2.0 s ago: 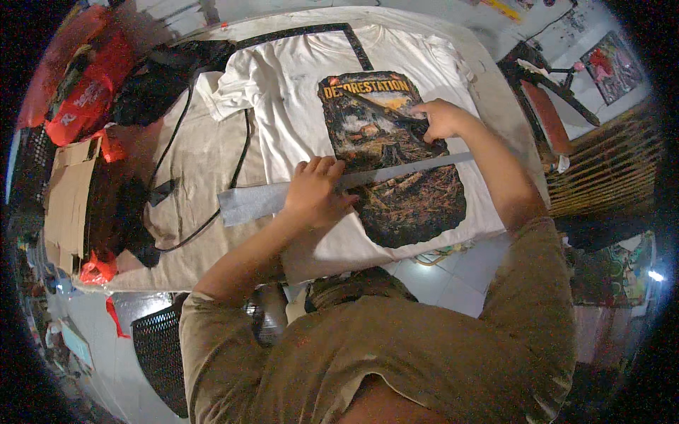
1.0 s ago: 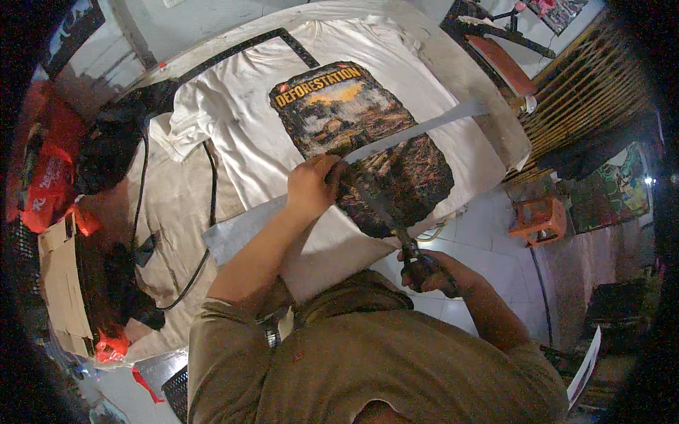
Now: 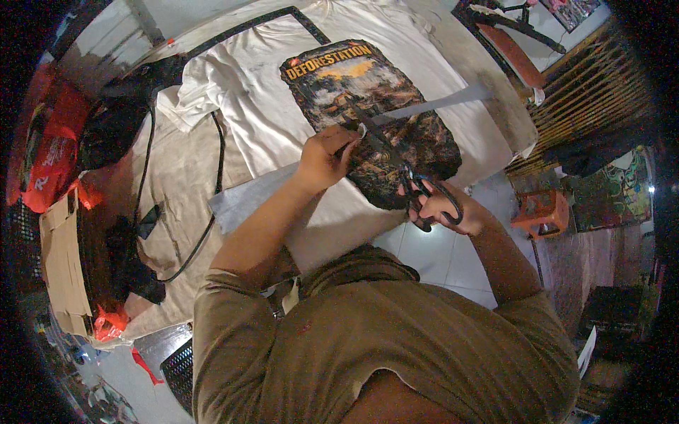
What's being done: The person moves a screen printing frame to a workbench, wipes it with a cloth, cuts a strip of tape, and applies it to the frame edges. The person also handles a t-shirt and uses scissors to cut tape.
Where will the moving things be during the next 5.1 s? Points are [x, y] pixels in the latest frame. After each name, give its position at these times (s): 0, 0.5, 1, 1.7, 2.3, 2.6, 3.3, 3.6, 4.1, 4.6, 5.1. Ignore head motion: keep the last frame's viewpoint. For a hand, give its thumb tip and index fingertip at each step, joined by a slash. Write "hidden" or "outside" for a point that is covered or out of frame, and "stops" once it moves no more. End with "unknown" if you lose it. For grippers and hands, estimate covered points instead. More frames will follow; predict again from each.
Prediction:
large black scissors: [407, 175] [403, 170] [401, 173] [401, 169] [401, 163] [400, 166] [393, 167] [396, 171] [403, 159] stops
left hand: [352, 143]/[356, 135] [341, 143]/[351, 130] [339, 144]/[348, 130] [341, 143]/[351, 127] [341, 146]/[351, 129] [337, 147]/[349, 126] [335, 144]/[346, 128] [335, 146]/[345, 127] [342, 143]/[351, 125] [341, 146]/[350, 124] [336, 141]/[347, 125]
right hand: [423, 206]/[406, 197] [422, 206]/[407, 193] [421, 188]/[406, 198] [423, 185]/[404, 190] [421, 199]/[404, 188] [418, 176]/[401, 186] [402, 199]/[398, 197] [405, 196]/[399, 191] [411, 194]/[400, 188] [418, 182]/[414, 188] [411, 183]/[418, 192]

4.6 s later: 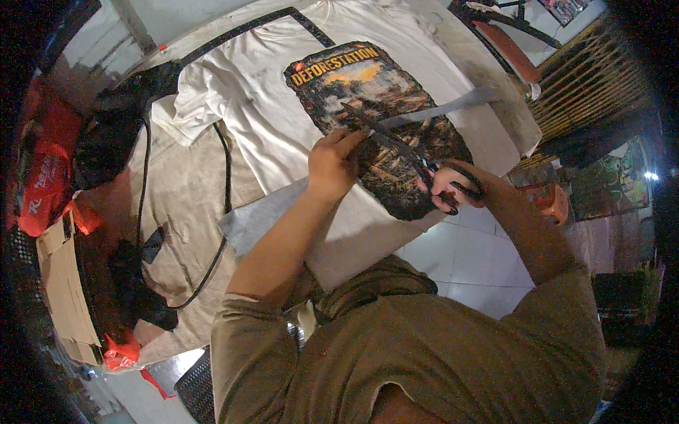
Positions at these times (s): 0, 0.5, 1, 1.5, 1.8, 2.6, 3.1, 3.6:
large black scissors: [420, 162] [418, 166] [419, 176] [418, 160] [418, 159] [416, 159] [416, 163] [410, 158]
right hand: [433, 189]/[428, 195] [425, 190]/[432, 198] [430, 204]/[428, 200] [437, 188]/[422, 180] [431, 192]/[428, 189] [430, 195]/[423, 187] [435, 186]/[423, 187] [426, 190]/[419, 187]

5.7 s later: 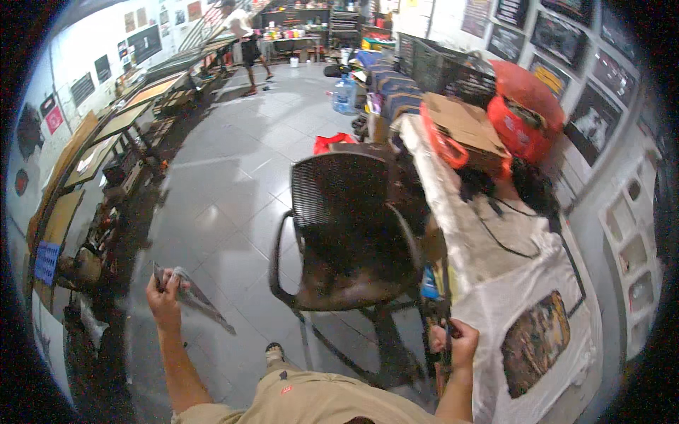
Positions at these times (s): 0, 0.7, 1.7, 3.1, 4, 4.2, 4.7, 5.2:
large black scissors: [447, 323] [271, 230] [281, 127] [334, 76] [340, 50] [343, 53] [353, 40] [370, 10]
grey cloth strip: [182, 286] [165, 219] [214, 115] [302, 56] [305, 44] [314, 42] [332, 37] [347, 34]
left hand: [173, 273]/[172, 273] [164, 212]/[163, 214] [218, 112]/[216, 112] [302, 55]/[301, 55] [306, 44]/[306, 44] [315, 42]/[315, 42] [333, 38]/[333, 37] [348, 34]/[348, 34]
right hand: [435, 329]/[439, 327] [255, 233]/[259, 238] [271, 120]/[272, 123] [335, 67]/[333, 72] [340, 44]/[341, 46] [343, 47]/[344, 48] [352, 35]/[353, 36] [370, 7]/[373, 7]

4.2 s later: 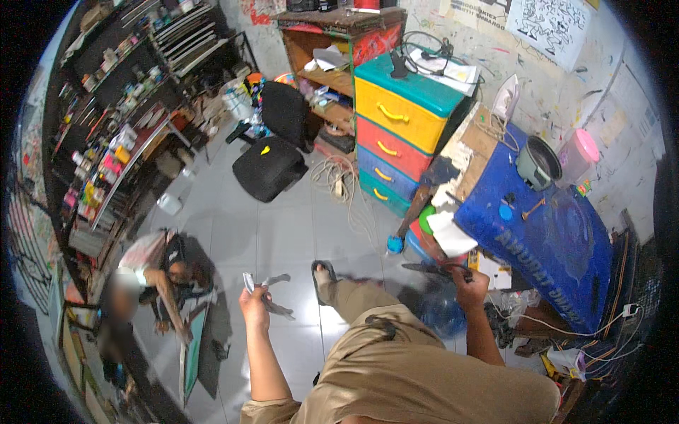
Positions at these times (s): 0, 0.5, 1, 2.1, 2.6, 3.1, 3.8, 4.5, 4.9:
large black scissors: [440, 270] [365, 129] outside outside hidden hidden outside hidden hidden
grey cloth strip: [263, 294] [253, 148] [272, 83] [295, 75] [303, 12] [295, 46] [255, 93] [282, 50] [355, 143]
narrow grey cloth offcut: hidden hidden hidden hidden [305, 24] outside [294, 109] hidden hidden
left hand: [263, 286]/[261, 285] [257, 148]/[256, 146] [276, 83]/[276, 82] [297, 77]/[299, 75] [308, 14]/[310, 14] [300, 47]/[304, 46] [258, 96]/[260, 94] [279, 46]/[287, 39] [346, 140]/[358, 145]
right hand: [454, 269]/[456, 269] [368, 116]/[372, 119] outside outside [307, 12]/[309, 9] outside [298, 97]/[302, 95] [289, 72]/[287, 72] [348, 144]/[350, 151]

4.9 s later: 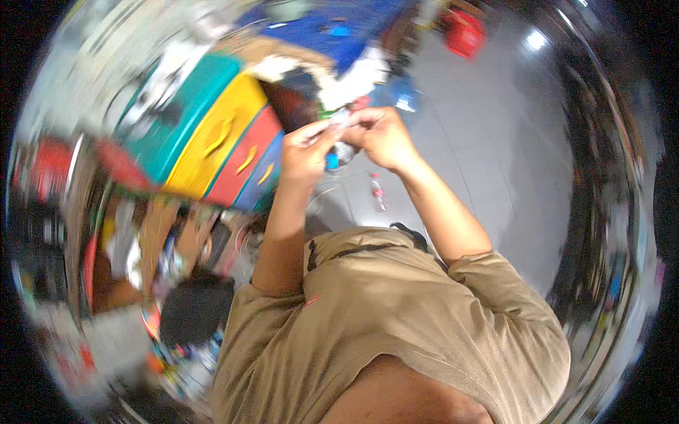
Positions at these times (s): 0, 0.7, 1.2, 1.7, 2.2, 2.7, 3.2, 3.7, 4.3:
grey cloth strip: [339, 122] [466, 192] [498, 195] [532, 208] [570, 193] [584, 150] [601, 149] [601, 119] [625, 135]
left hand: [339, 131]/[340, 120] [477, 180]/[476, 178] [501, 189]/[500, 193] [510, 187]/[508, 188] [551, 166]/[550, 163] [583, 145]/[581, 148] [598, 148]/[598, 150] [600, 118]/[600, 119] [611, 105]/[610, 107]
right hand: [339, 133]/[343, 134] [478, 201]/[480, 194] [515, 203]/[509, 201] [559, 234]/[558, 231] [588, 217]/[585, 216] [591, 155]/[588, 153] [606, 155]/[604, 152] [604, 121]/[601, 118] [627, 137]/[626, 136]

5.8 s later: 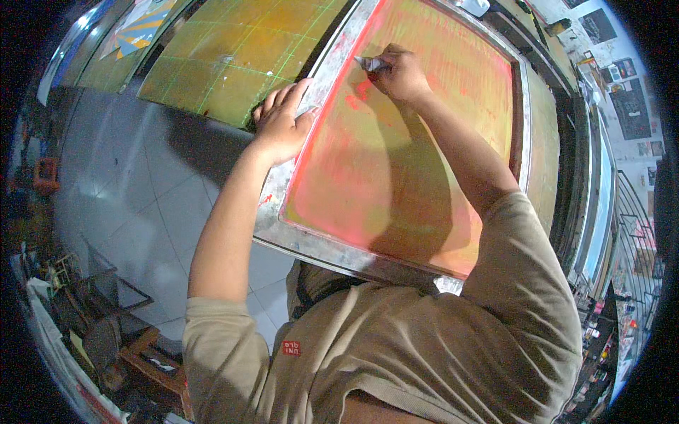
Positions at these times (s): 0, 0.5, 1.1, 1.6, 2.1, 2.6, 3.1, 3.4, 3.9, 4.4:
grey cloth strip: [371, 65] [355, 95] [421, 76] [370, 147] [345, 137] [322, 108] [310, 125] [302, 160] [309, 146] [328, 116]
left hand: [310, 116]/[306, 82] [309, 113]/[303, 81] [307, 109]/[300, 78] [308, 109]/[301, 80] [300, 98]/[302, 78] [215, 72]/[270, 64] [299, 93]/[296, 82] [302, 96]/[302, 86] [303, 95]/[303, 86] [309, 96]/[308, 87]
right hand: [373, 73]/[374, 67] [354, 100]/[359, 94] [425, 81]/[419, 79] [386, 155]/[375, 136] [353, 143]/[339, 131] [332, 106]/[323, 102] [314, 124]/[307, 116] [303, 160]/[296, 150] [315, 154]/[303, 143] [337, 113]/[325, 104]

